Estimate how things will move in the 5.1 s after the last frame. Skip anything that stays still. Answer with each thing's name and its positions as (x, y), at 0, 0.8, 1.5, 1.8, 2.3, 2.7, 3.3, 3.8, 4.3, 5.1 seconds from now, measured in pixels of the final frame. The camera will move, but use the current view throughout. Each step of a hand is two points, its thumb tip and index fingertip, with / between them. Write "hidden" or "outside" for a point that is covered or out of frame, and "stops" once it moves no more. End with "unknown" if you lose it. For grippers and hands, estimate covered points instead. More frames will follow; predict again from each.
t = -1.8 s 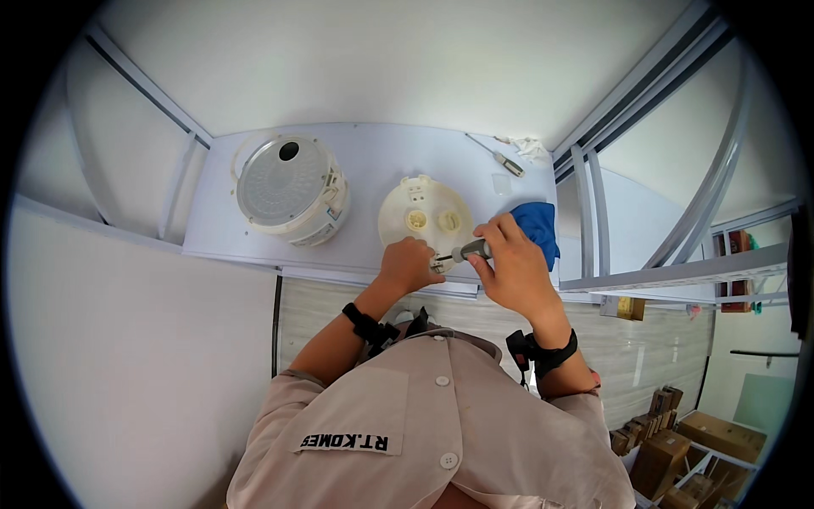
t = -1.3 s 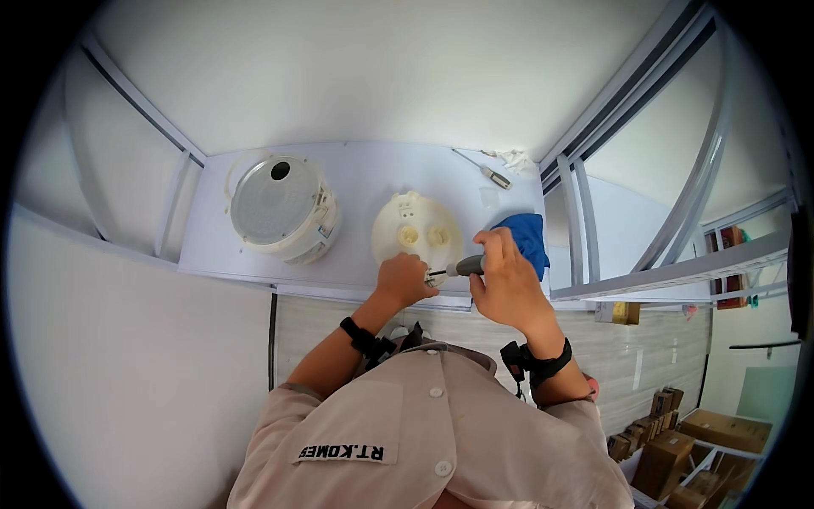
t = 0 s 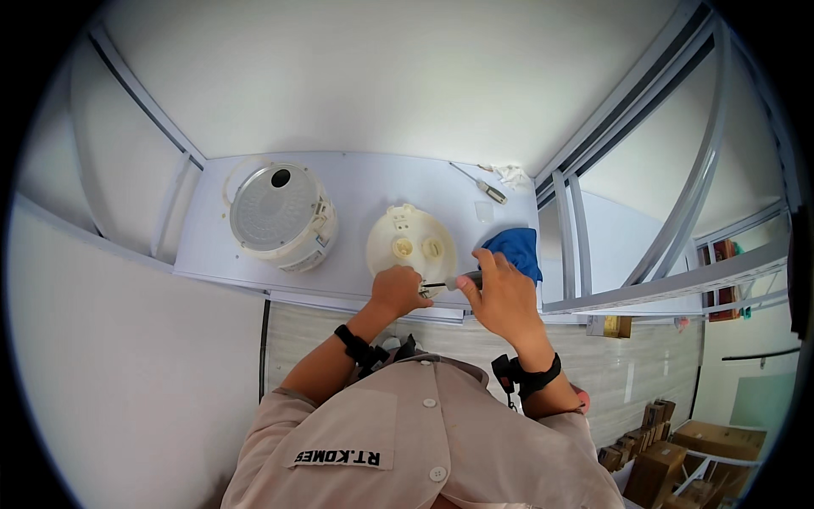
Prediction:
gray-handled screwdriver with black shaft: (460, 281) (458, 281) (456, 279) (453, 282) (453, 280) (450, 282) (450, 283) (454, 280) (474, 278) (486, 279)
left hand: (428, 306)/(414, 288) (428, 307)/(414, 288) (428, 304)/(413, 290) (428, 304)/(413, 290) (427, 304)/(413, 291) (427, 307)/(414, 289) (426, 306)/(412, 290) (427, 307)/(413, 289) (411, 274)/(418, 272) (422, 271)/(415, 264)
right hand: (469, 281)/(478, 261) (467, 280)/(479, 256) (468, 275)/(477, 256) (454, 279)/(465, 261) (449, 283)/(466, 266) (455, 285)/(466, 275) (455, 285)/(465, 274) (451, 278)/(460, 267) (474, 278)/(484, 265) (490, 281)/(501, 267)

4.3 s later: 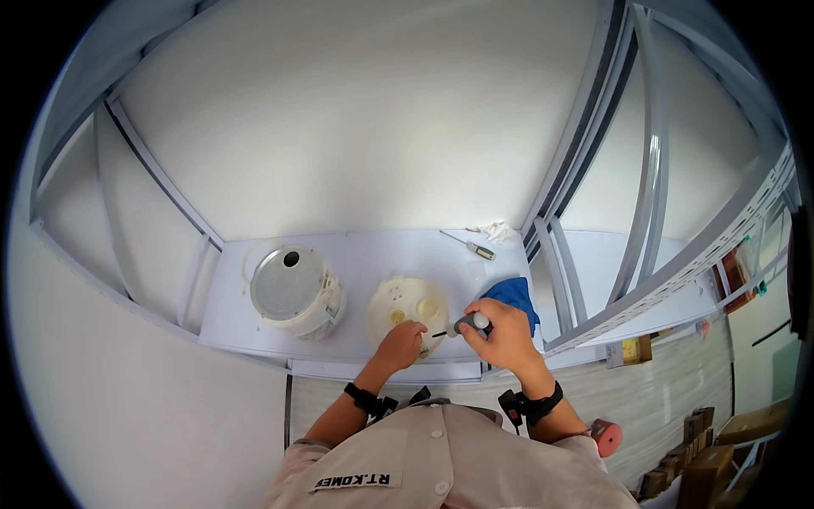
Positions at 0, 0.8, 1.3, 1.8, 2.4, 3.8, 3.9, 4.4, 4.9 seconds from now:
gray-handled screwdriver with black shaft: (463, 326) (472, 324) (479, 320) (485, 318) (486, 318) (437, 322) (435, 323) (431, 325) (429, 329)
left hand: (415, 335)/(423, 333) (424, 331)/(418, 326) (429, 334)/(426, 329) (431, 334)/(427, 331) (429, 334)/(427, 332) (424, 367)/(419, 325) stops
right hand: (463, 326)/(470, 314) (476, 326)/(483, 312) (488, 321)/(496, 307) (501, 312)/(507, 302) (504, 311)/(509, 301) (438, 325)/(446, 305) (436, 326)/(443, 305) (430, 330)/(437, 310) (425, 337)/(433, 316)

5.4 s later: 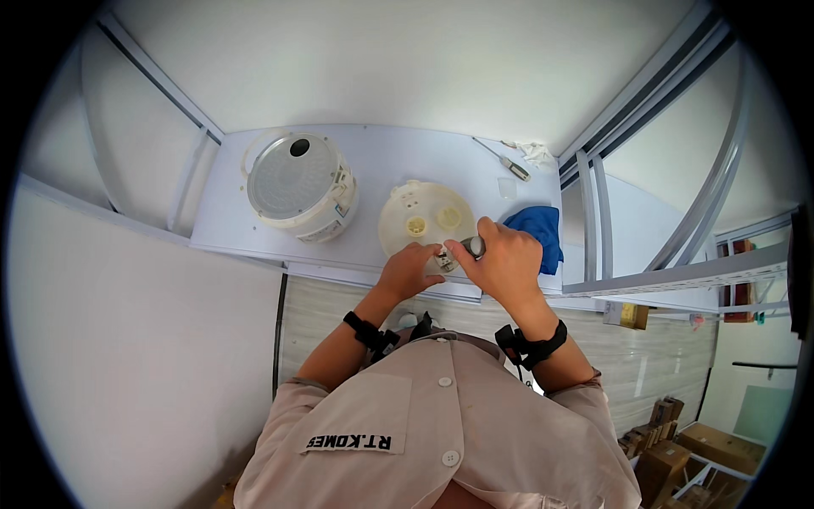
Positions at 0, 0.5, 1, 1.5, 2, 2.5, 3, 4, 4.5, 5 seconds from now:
left hand: (440, 281)/(439, 251) (446, 279)/(440, 253) (449, 279)/(444, 255) (459, 277)/(448, 257) (447, 277)/(449, 249) (444, 273)/(448, 250) (444, 277)/(448, 250) stops
right hand: (450, 246)/(483, 235) (451, 239)/(460, 217) (444, 263)/(444, 233) (456, 253)/(464, 228) (467, 251)/(472, 224) (456, 247)/(471, 220) (470, 239)/(481, 222) (468, 243)/(471, 217) (466, 239)/(473, 219) (455, 243)/(467, 217)

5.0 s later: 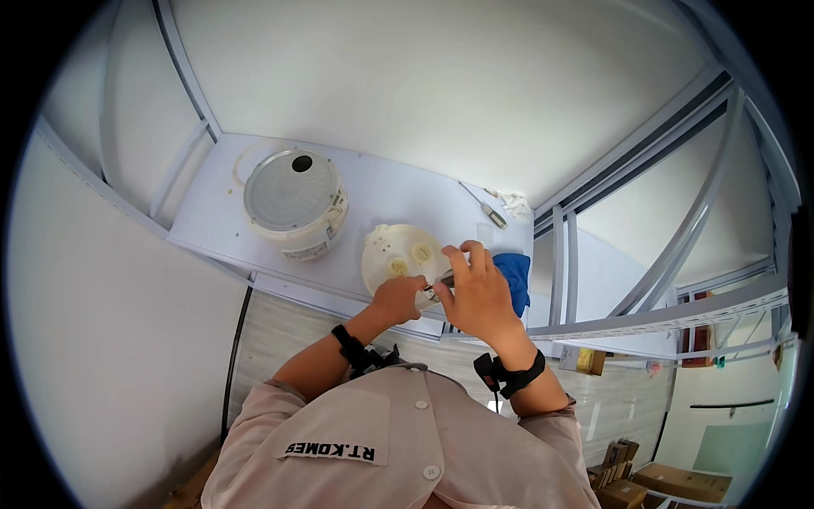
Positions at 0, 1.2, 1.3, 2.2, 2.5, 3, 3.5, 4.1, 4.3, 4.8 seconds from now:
round cream rice cooker lid: (406, 265) (404, 264) (403, 264) (383, 260) stops
gray-handled screwdriver with black shaft: (445, 279) (443, 276) (447, 273) (452, 268) (432, 266) (433, 262) (432, 242) stops
small cream steam valve cap: (398, 267) (398, 267) (398, 267) (398, 267) (398, 267) (409, 247) (451, 247) (439, 254) (440, 254) (441, 247)
left hand: (415, 314)/(422, 290) (410, 310)/(419, 289) (406, 310)/(417, 288) (384, 281)/(378, 252) (379, 273)/(370, 242) (387, 269)/(377, 244) (413, 280)/(412, 251) (397, 286)/(386, 250) (397, 291)/(390, 256) (389, 297)/(397, 259)
right hand: (438, 278)/(453, 255) (436, 280)/(449, 265) (444, 273)/(458, 261) (452, 284)/(469, 279) (428, 295)/(444, 286) (428, 288)/(447, 275) (410, 277)/(416, 255) (411, 286)/(414, 264) (413, 285)/(415, 263) (417, 276)/(420, 256)

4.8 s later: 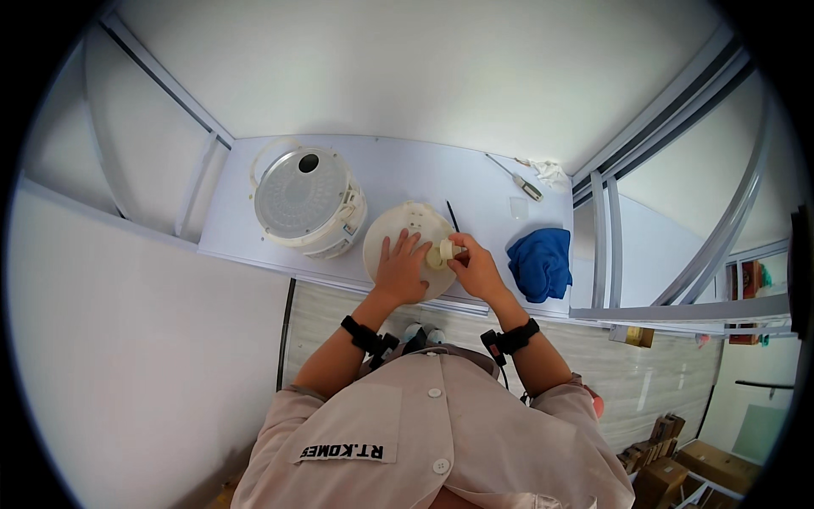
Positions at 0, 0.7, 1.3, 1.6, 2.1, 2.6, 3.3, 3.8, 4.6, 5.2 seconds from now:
small cream steam valve cap: (449, 249) (445, 254) (439, 254) stops
right hand: (449, 261)/(450, 240) (445, 264)/(449, 244) (437, 264)/(446, 249) (433, 261)/(443, 252) (432, 260)/(443, 254) (436, 264)/(438, 249) (433, 263)/(439, 250) (437, 263)/(434, 248) (430, 261)/(440, 246) (452, 259)/(459, 244)

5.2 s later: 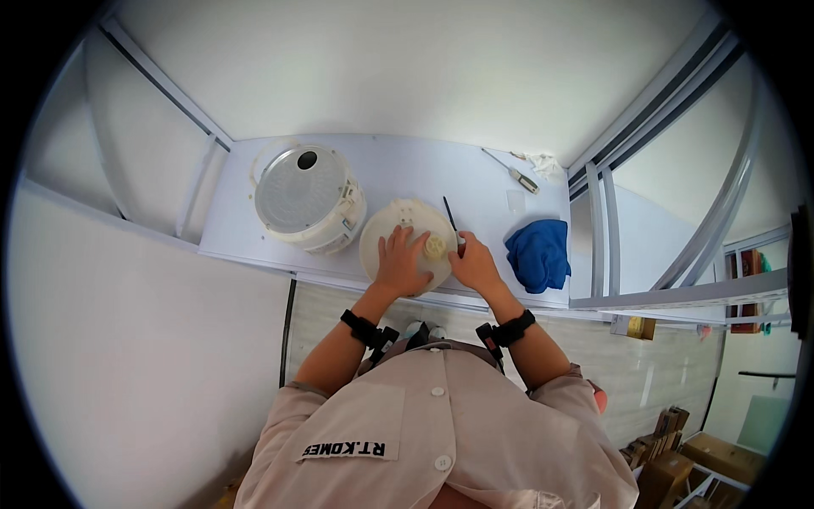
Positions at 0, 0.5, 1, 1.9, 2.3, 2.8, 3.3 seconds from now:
round cream rice cooker lid: (407, 247) (406, 248) (414, 234) (435, 203) (443, 210) stops
small cream steam valve cap: (434, 246) (433, 246) (442, 232) hidden hidden hidden hidden
left hand: (429, 276)/(425, 234) (435, 260)/(431, 236) (445, 260)/(438, 220) (425, 238)/(417, 207) (417, 246)/(409, 210) (418, 251)/(409, 214) (431, 252)/(419, 205)
right hand: (451, 253)/(458, 238) (450, 257)/(452, 242) (458, 243)/(465, 223) (480, 236)/(508, 201) (475, 240)/(490, 206) (471, 243)/(482, 213) (470, 242)/(488, 200)

